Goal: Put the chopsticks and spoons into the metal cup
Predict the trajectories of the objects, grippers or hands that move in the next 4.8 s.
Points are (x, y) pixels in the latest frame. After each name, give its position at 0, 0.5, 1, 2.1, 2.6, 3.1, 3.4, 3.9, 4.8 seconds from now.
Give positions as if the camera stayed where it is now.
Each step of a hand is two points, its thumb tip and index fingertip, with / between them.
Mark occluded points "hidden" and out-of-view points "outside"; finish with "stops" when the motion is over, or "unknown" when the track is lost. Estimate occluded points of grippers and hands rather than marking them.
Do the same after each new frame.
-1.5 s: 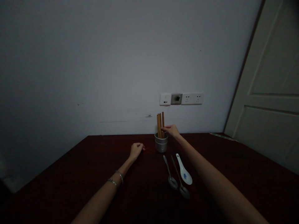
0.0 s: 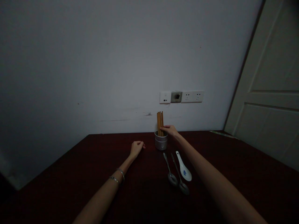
wide metal spoon: (170, 171) (170, 171) (170, 171) (170, 170) (169, 170) (170, 160) (165, 144) (160, 140) (166, 143)
left hand: (142, 143)/(145, 147) (142, 143)/(145, 147) (143, 143)/(145, 146) (165, 168)/(171, 167) (166, 169)/(171, 169) (169, 163)/(170, 164) (167, 146)/(165, 147) (163, 141)/(160, 143) (168, 147)/(166, 148)
right hand: (160, 128)/(160, 129) (179, 129)/(178, 130) (193, 155)/(191, 151) (193, 156)/(190, 152) (193, 156)/(190, 152) (193, 156)/(190, 152) (193, 156)/(190, 152) (193, 154)/(190, 151) (166, 142)/(166, 144)

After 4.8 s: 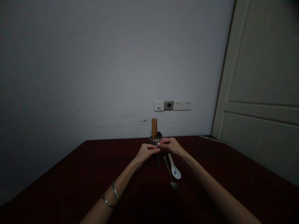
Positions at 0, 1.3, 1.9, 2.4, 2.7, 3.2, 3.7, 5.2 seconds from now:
wide metal spoon: (158, 145) (153, 134) stops
left hand: (160, 149)/(159, 151) (159, 143)/(149, 134) (159, 144)/(152, 136) (159, 143)/(153, 136) (159, 143)/(152, 135) (158, 143)/(150, 134) (152, 135)/(142, 128) (168, 174)/(171, 174)
right hand: (158, 144)/(159, 147) (152, 136)/(153, 136) (151, 138)/(152, 138) (155, 136)/(156, 135) (169, 139)/(169, 141) (182, 155)/(182, 152) stops

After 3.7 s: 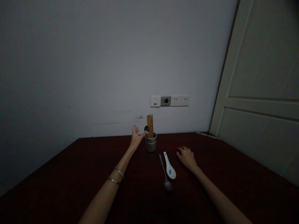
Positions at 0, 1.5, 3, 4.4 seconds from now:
slender metal spoon: (165, 174) (165, 174) (156, 143) (157, 149)
left hand: (146, 132)/(136, 125) (162, 173)/(166, 173) (161, 146)/(161, 146) (158, 149)/(158, 149)
right hand: (178, 152)/(178, 149) (178, 152)/(178, 150) (178, 152)/(178, 150) (157, 145)/(157, 144)

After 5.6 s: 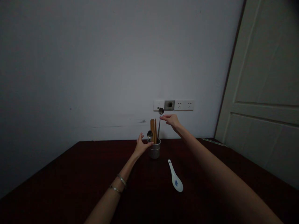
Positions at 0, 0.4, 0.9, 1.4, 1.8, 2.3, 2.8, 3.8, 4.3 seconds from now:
slender metal spoon: (159, 124) (158, 131) (155, 137) stops
left hand: (153, 142)/(142, 133) (155, 143)/(144, 133) (156, 144)/(148, 134) (156, 144)/(151, 136) (156, 144)/(152, 136) (156, 144)/(152, 136) (156, 145)/(151, 135) (143, 135)/(134, 129) (166, 156)/(165, 160)
right hand: (159, 117)/(161, 118) (158, 125)/(158, 126) (155, 136)/(155, 136) (155, 137)/(155, 138) (155, 137)/(155, 138) (155, 136)/(156, 137) (167, 142)/(168, 142) (177, 157)/(175, 157) (177, 156)/(175, 157)

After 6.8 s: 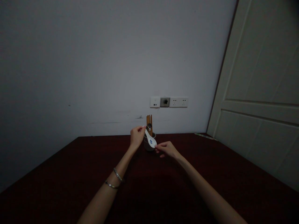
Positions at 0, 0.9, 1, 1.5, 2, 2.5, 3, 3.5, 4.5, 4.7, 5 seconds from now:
white ceramic spoon: (150, 139) (154, 136) (154, 136) (156, 121) (153, 130) (153, 134) stops
left hand: (146, 126)/(146, 132) (154, 148)/(152, 153) (155, 149)/(152, 153) (143, 132)/(141, 135) (145, 136)/(141, 133) (146, 137)/(142, 134) (147, 139)/(144, 136) (149, 141)/(146, 136) (150, 144)/(147, 137) stops
right hand: (154, 146)/(155, 149) (157, 126)/(156, 127) (155, 126)/(155, 128) (158, 114)/(159, 115) (153, 123)/(154, 125) (153, 129)/(153, 130) (152, 131)/(153, 132) (152, 132)/(153, 133) (154, 131)/(154, 132) (157, 130)/(156, 131) (162, 139)/(161, 139)

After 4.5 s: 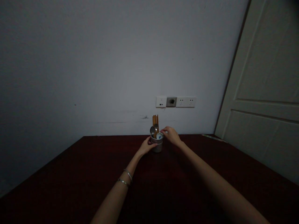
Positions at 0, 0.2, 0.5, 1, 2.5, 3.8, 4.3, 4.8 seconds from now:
left hand: (158, 145)/(154, 137) (158, 145)/(154, 138) (158, 147)/(152, 138) (151, 152)/(146, 138) (140, 158)/(137, 153) (156, 143)/(145, 135) (161, 143)/(153, 134) (161, 143)/(156, 136)
right hand: (161, 131)/(161, 132) (164, 131)/(163, 132) (170, 140)/(168, 140) (170, 153)/(169, 149) (175, 159)/(170, 155) stops

